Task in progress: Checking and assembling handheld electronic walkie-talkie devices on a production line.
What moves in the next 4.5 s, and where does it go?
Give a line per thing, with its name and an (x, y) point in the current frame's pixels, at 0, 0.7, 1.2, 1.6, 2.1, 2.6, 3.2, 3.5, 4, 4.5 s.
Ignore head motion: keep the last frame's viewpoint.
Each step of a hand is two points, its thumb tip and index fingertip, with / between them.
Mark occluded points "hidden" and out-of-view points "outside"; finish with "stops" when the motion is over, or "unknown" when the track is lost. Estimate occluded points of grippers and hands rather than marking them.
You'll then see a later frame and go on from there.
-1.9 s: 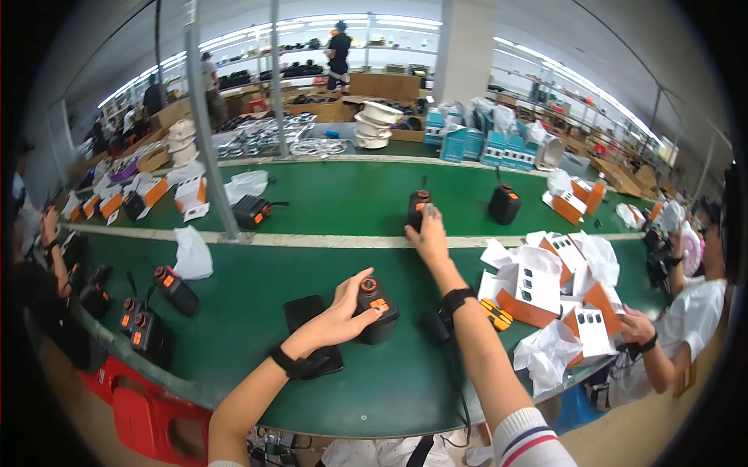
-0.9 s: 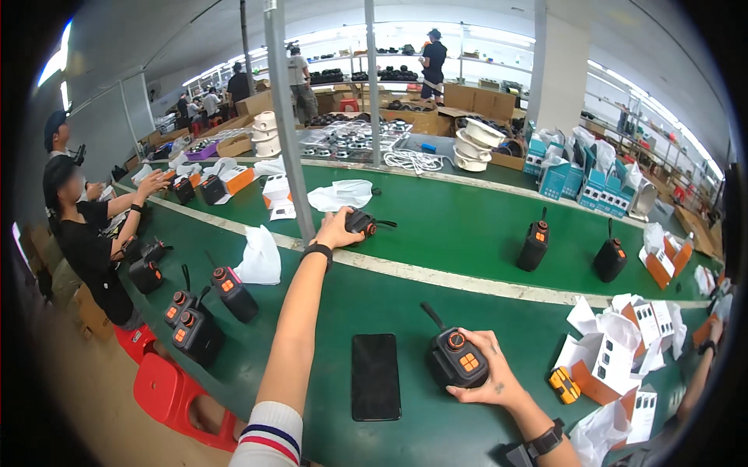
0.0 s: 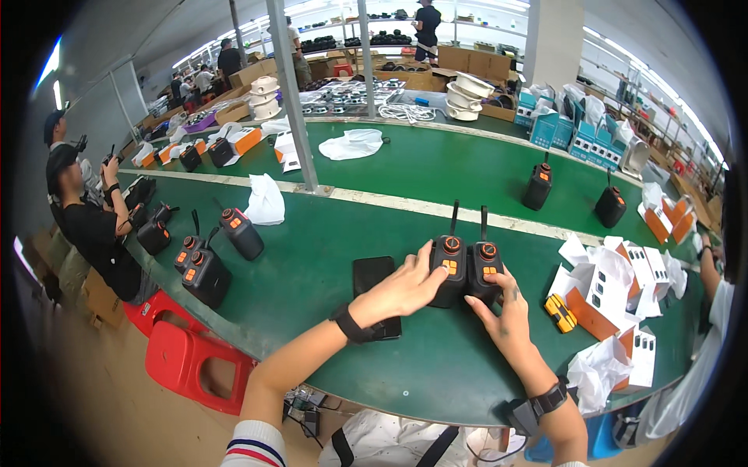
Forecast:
left hand: (444, 267)/(425, 240) (442, 274)/(428, 249) (437, 278)/(425, 255) (438, 279)/(426, 259) (438, 279)/(426, 259) (438, 280)/(426, 259) (439, 278)/(426, 257) (439, 278)/(426, 257) (444, 280)/(428, 256) (439, 271)/(421, 252)
right hand: (470, 301)/(491, 277) (474, 308)/(488, 287) (472, 313)/(486, 290) (472, 312)/(486, 292) (471, 312)/(486, 292) (471, 312)/(487, 292) (471, 312)/(486, 292) (470, 312)/(485, 293) (471, 313)/(487, 293) (466, 313)/(482, 283)

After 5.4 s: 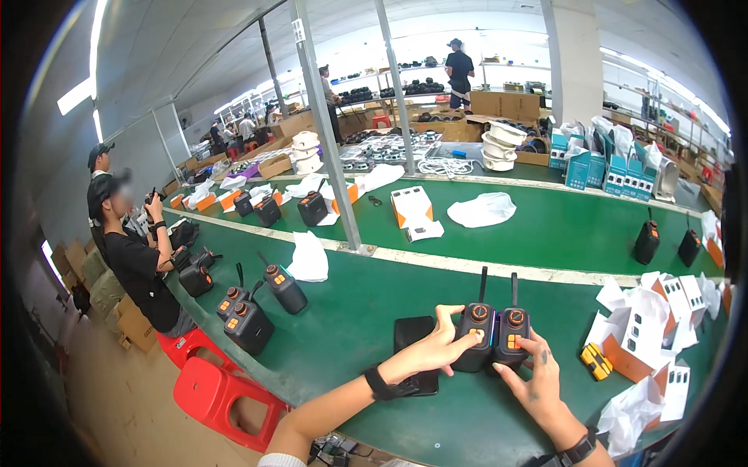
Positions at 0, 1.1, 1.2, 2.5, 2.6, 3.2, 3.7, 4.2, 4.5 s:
left hand: (481, 333)/(456, 310) (471, 337)/(468, 302) (471, 337)/(468, 301) (473, 344)/(469, 302) stops

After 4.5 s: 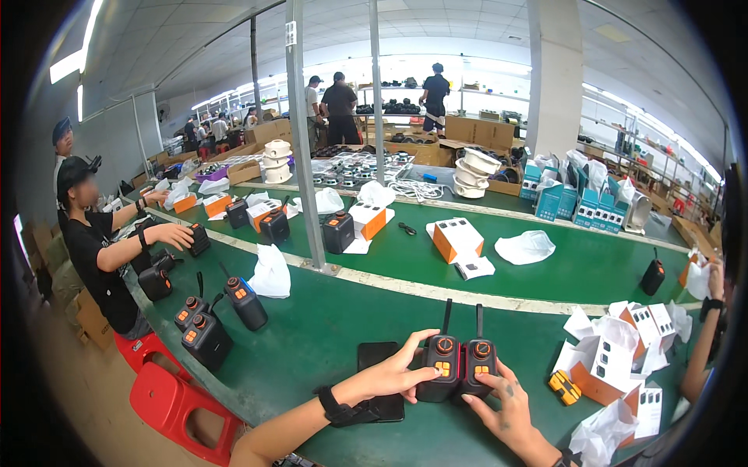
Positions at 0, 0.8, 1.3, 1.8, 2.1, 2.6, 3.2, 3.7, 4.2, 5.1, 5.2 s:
black and orange walkie-talkie: (478, 368) (478, 366) (480, 367) (487, 347) (475, 311) (469, 252) (473, 258) stops
black and orange walkie-talkie: (438, 368) (438, 367) (443, 367) (448, 348) (441, 304) (448, 250) (455, 255) stops
black and orange walkie-talkie: (338, 232) (338, 232) (338, 232) (338, 232) (338, 232) (338, 232) (376, 250) (385, 234) (389, 240) (428, 314) (431, 324)
black and orange walkie-talkie: (273, 226) (273, 226) (273, 226) (273, 226) (273, 226) (273, 226) (273, 226) (273, 226) (333, 235) (393, 308) (392, 317)
left hand: (438, 372)/(433, 332) (438, 373)/(434, 333) (436, 373)/(432, 331) (437, 347)/(432, 312) (439, 298)/(434, 288) (460, 264)/(447, 247) (401, 383)/(394, 348) (406, 381)/(405, 349) (348, 248)/(336, 221) (445, 331)/(432, 305) (446, 336)/(432, 310)
right hand: (464, 400)/(480, 376) (467, 399)/(481, 376) (464, 399)/(477, 376) (465, 371)/(480, 348) (461, 328)/(473, 307) (474, 270)/(480, 249) (387, 252)/(397, 226) (387, 249)/(404, 227) (402, 250)/(410, 232) (464, 333)/(482, 318) (465, 338)/(484, 322)

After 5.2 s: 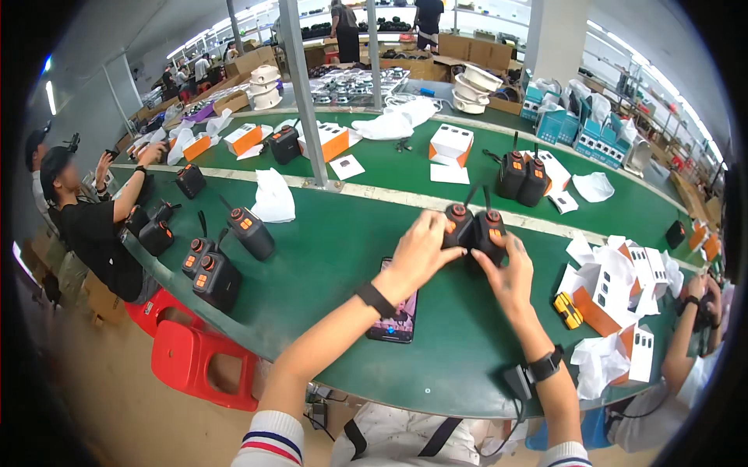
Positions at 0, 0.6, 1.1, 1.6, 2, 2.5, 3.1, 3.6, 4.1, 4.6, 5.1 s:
black and orange walkie-talkie: (489, 237) (505, 278) (509, 274) stops
black and orange walkie-talkie: (457, 230) (479, 284) (487, 275) (486, 276) (488, 274) (490, 274) (489, 274) (492, 273) stops
left hand: (459, 250)/(445, 224) (459, 301)/(457, 280) (455, 304)/(456, 277) (453, 307)/(455, 282) (453, 306)/(457, 282) (453, 307)/(457, 281) (453, 308)/(457, 282) (453, 308)/(458, 283) (453, 308)/(457, 282) stops
right hand: (477, 253)/(495, 238) (484, 303)/(501, 282) stops

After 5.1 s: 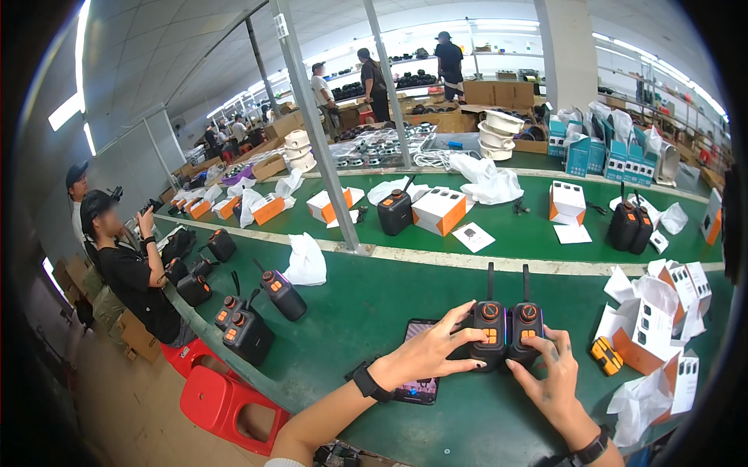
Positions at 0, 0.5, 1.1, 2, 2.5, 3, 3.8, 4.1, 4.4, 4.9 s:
left hand: (480, 366)/(485, 335) (473, 366)/(483, 331) (463, 362)/(476, 328) (463, 363)/(471, 333) (477, 367)/(484, 336) (474, 367)/(482, 336) stops
right hand: (512, 365)/(529, 342) (511, 364)/(526, 333) (505, 360)/(525, 325) (505, 362)/(521, 333) (514, 362)/(528, 336) stops

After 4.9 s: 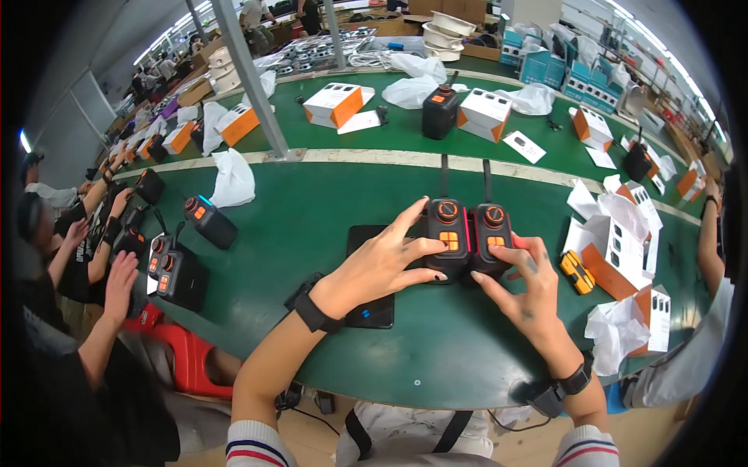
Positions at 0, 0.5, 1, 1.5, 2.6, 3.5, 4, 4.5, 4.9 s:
black and orange walkie-talkie: (491, 238) (491, 237) (488, 237) (488, 235) (465, 231) (462, 192) (453, 168) (454, 122) (473, 126)
black and orange walkie-talkie: (446, 238) (446, 238) (442, 237) (441, 237) (422, 242) (435, 208) (431, 172) (428, 120) (440, 123)
right hand: (480, 277)/(496, 250) (480, 276)/(498, 249) (477, 276)/(494, 250) (475, 275)/(492, 250) (422, 270)/(477, 189) (437, 228)/(454, 172) (429, 180)/(454, 144) (434, 123)/(459, 110) (397, 179)/(403, 157)

